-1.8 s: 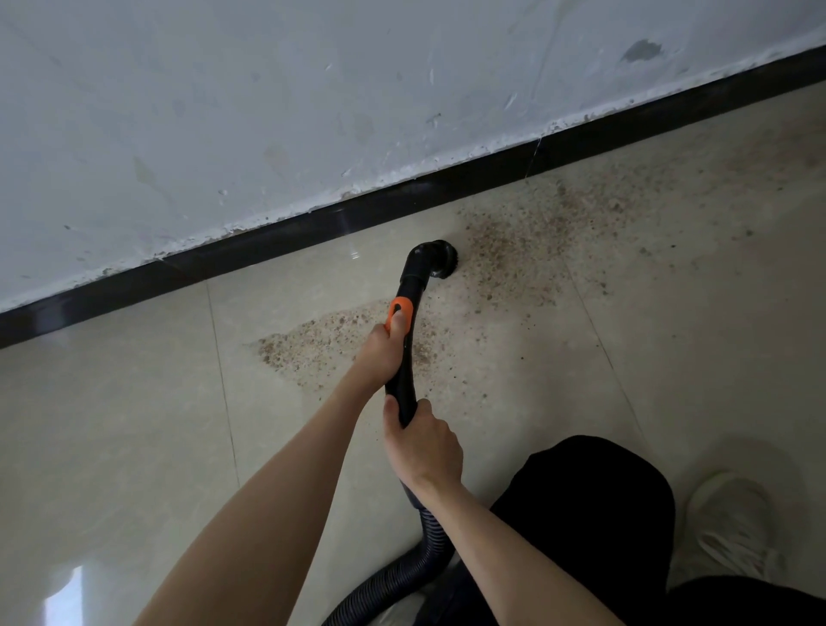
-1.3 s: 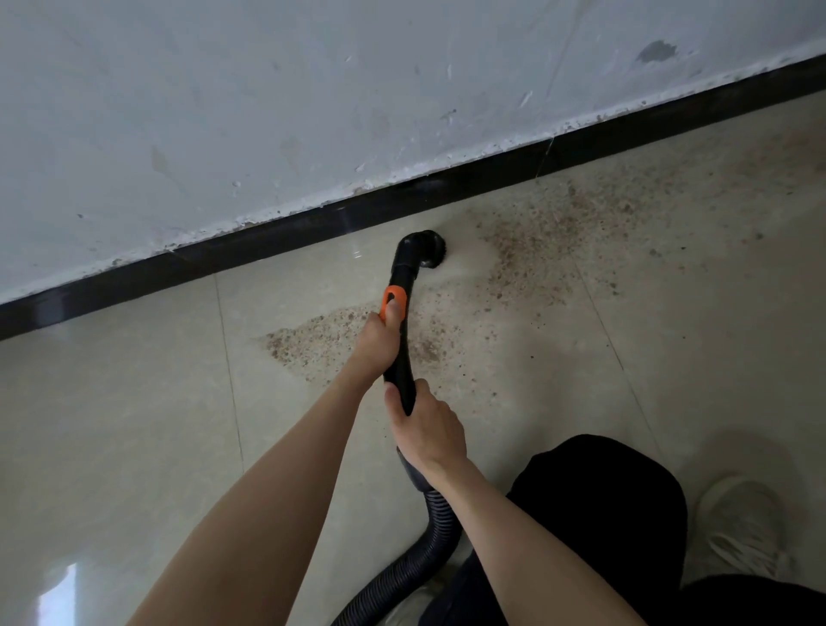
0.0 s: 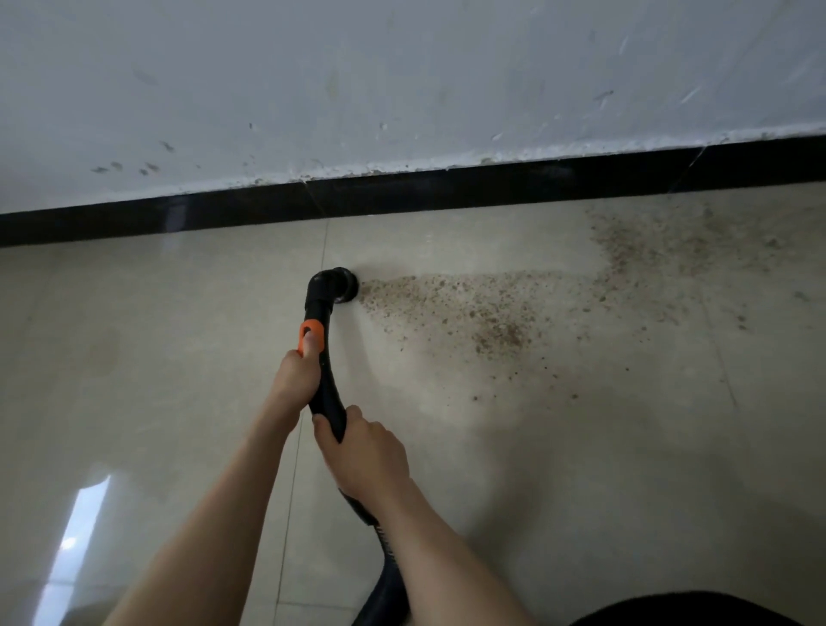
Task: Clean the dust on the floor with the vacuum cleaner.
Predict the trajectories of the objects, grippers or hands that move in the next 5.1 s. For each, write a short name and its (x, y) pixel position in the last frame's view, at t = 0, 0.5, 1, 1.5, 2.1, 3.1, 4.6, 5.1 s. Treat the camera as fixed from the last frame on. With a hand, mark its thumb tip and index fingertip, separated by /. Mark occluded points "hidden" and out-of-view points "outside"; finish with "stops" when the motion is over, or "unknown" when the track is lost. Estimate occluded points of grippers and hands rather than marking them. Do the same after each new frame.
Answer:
black vacuum hose with orange-collared handle and round nozzle: (328, 400) (363, 352) (402, 372) (474, 376) (581, 373) (463, 350) (473, 415) (536, 417)
left hand: (314, 330)/(320, 360) (348, 290)/(351, 321) (376, 315)/(386, 342) (446, 315)/(453, 341) (561, 310)/(560, 339) (430, 293)/(433, 316) (444, 362)/(452, 381) (509, 353)/(518, 381)
right hand: (315, 414)/(338, 429) (349, 366)/(368, 396) (395, 389)/(422, 418) (472, 395)/(498, 427) (582, 393)/(603, 430) (475, 373)/(499, 394) (480, 449)/(512, 462) (533, 445)/(565, 472)

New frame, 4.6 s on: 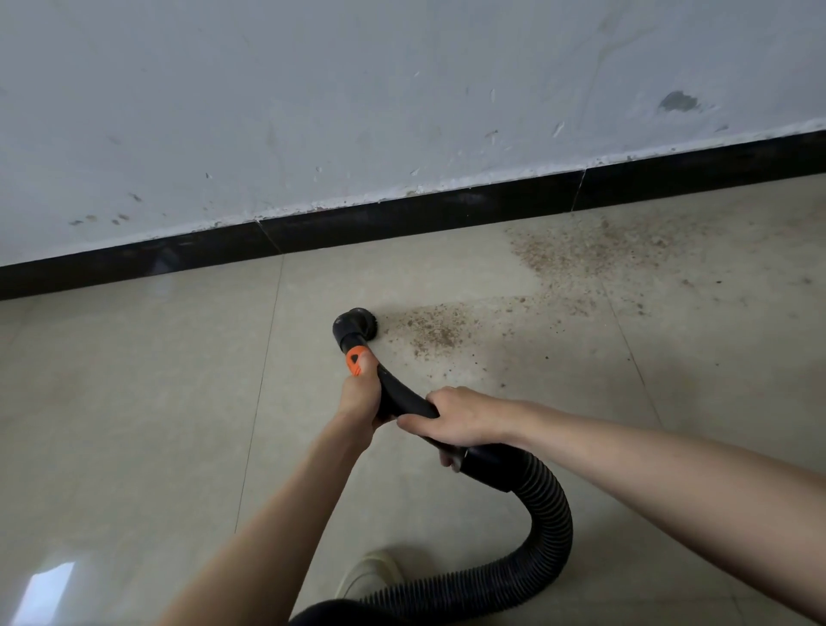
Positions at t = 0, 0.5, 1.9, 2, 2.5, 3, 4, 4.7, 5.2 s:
black vacuum hose with orange-collared handle and round nozzle: (398, 398) (451, 393) (462, 375) (435, 373) (373, 428) (421, 428) (522, 423) (492, 396) (393, 429)
left hand: (372, 355)/(385, 375) (428, 342)/(442, 369) (443, 326)/(453, 349) (420, 333)/(423, 347) (338, 388)/(357, 408) (393, 380)/(408, 401) (508, 366)/(516, 399) (474, 346)/(484, 373) (364, 393)/(381, 413)
right hand: (396, 420)/(430, 434) (442, 410)/(475, 435) (452, 389)/(482, 410) (429, 390)/(460, 406) (374, 445)/(415, 448) (418, 448)/(460, 464) (505, 435)/(522, 469) (480, 401)/(502, 441) (383, 438)/(425, 457)

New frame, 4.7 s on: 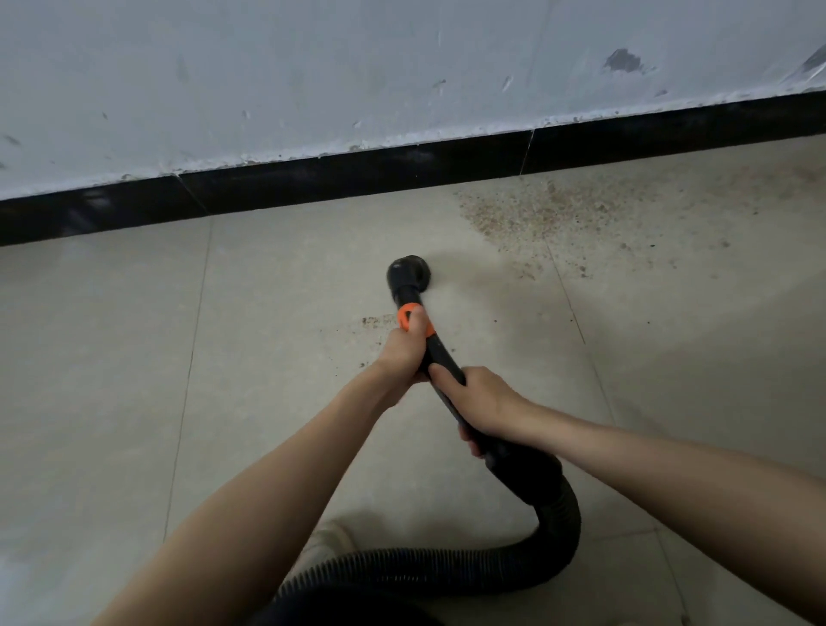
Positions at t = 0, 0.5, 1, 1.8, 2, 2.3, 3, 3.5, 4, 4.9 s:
black vacuum hose with orange-collared handle and round nozzle: (440, 360) (338, 399) (390, 417) (483, 411) (527, 402) (568, 413) (489, 421) (453, 422) (402, 447) (537, 441)
left hand: (422, 310)/(432, 337) (305, 363)/(324, 383) (362, 371)/(380, 396) (473, 356)/(479, 388) (521, 348)/(522, 380) (570, 360)/(566, 391) (470, 370)/(481, 395) (423, 376)/(440, 399) (375, 414)/(388, 433) (524, 395)/(529, 422)
right hand: (428, 365)/(450, 404) (326, 409)/(373, 425) (379, 429)/(415, 458) (469, 422)/(484, 470) (520, 410)/(523, 454) (567, 419)/(555, 467) (486, 420)/(488, 466) (442, 425)/(467, 470) (406, 442)/(440, 478) (527, 447)/(546, 501)

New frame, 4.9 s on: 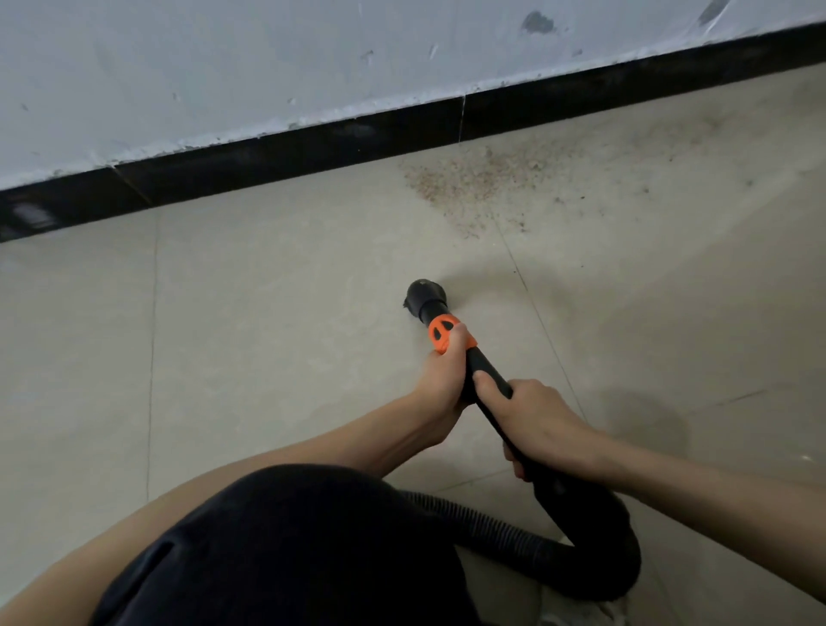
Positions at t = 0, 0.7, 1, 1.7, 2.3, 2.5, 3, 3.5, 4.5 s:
black vacuum hose with orange-collared handle and round nozzle: (480, 369) (460, 378) (473, 410) (574, 323) (477, 264) (455, 242) (419, 220) (433, 223) (526, 206)
left hand: (467, 332)/(473, 355) (446, 336)/(458, 365) (460, 363)/(470, 395) (577, 282)/(578, 317) (467, 228)/(477, 256) (435, 209)/(453, 231) (393, 172)/(416, 195) (400, 176)/(414, 205) (497, 164)/(490, 187)
right hand: (470, 373)/(493, 420) (445, 380)/(469, 432) (462, 410)/(482, 467) (572, 318)/(567, 368) (468, 259)/(482, 298) (444, 237)/(461, 272) (430, 240)/(452, 261) (449, 242)/(473, 259) (549, 211)/(569, 231)

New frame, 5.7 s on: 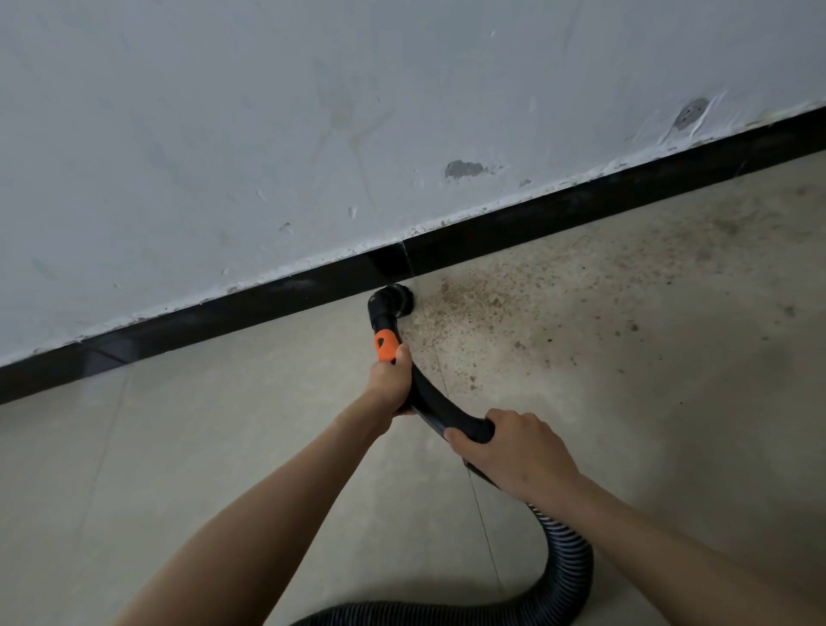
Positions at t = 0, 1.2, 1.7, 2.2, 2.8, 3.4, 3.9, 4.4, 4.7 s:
black vacuum hose with orange-collared handle and round nozzle: (431, 401) (402, 419) (419, 414) (399, 445) (432, 435) (413, 463) (417, 474) (434, 494) (472, 509)
left hand: (403, 346)/(408, 368) (382, 356)/(391, 384) (401, 349)/(414, 379) (379, 386)/(389, 412) (419, 382)/(426, 408) (392, 398)/(408, 429) (393, 413)/(406, 440) (411, 433)/(422, 458) (447, 440)/(454, 466)
right hand: (443, 426)/(487, 447) (406, 444)/(435, 469) (409, 432)/(442, 453) (396, 466)/(435, 492) (414, 455)/(447, 474) (403, 493)/(437, 512) (398, 489)/(432, 517) (427, 517)/(461, 553) (458, 531)/(492, 571)

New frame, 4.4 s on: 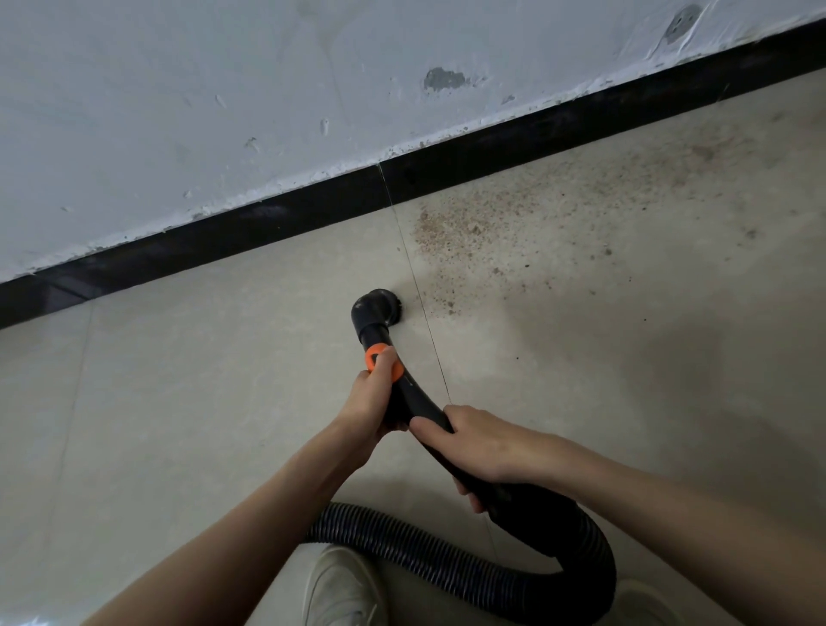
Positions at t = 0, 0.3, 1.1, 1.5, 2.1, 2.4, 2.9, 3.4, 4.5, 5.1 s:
black vacuum hose with orange-collared handle and round nozzle: (416, 403) (451, 413) (457, 352) (442, 294) (464, 265) (479, 259) (526, 241) (539, 243) (433, 286) (480, 267)
left hand: (392, 350)/(403, 374) (428, 355)/(434, 380) (435, 301)/(447, 329) (415, 250)/(430, 275) (437, 221)/(450, 247) (457, 212)/(466, 242) (511, 193)/(514, 225) (528, 195)/(531, 224) (419, 246)/(428, 272) (470, 222)/(473, 251)
right hand: (409, 419)/(440, 450) (438, 429)/(468, 463) (446, 360)/(480, 393) (431, 301)/(463, 326) (451, 273)/(478, 300) (468, 266)/(490, 296) (514, 248)/(533, 281) (525, 250)/(540, 283) (422, 290)/(451, 313) (466, 269)/(490, 314)

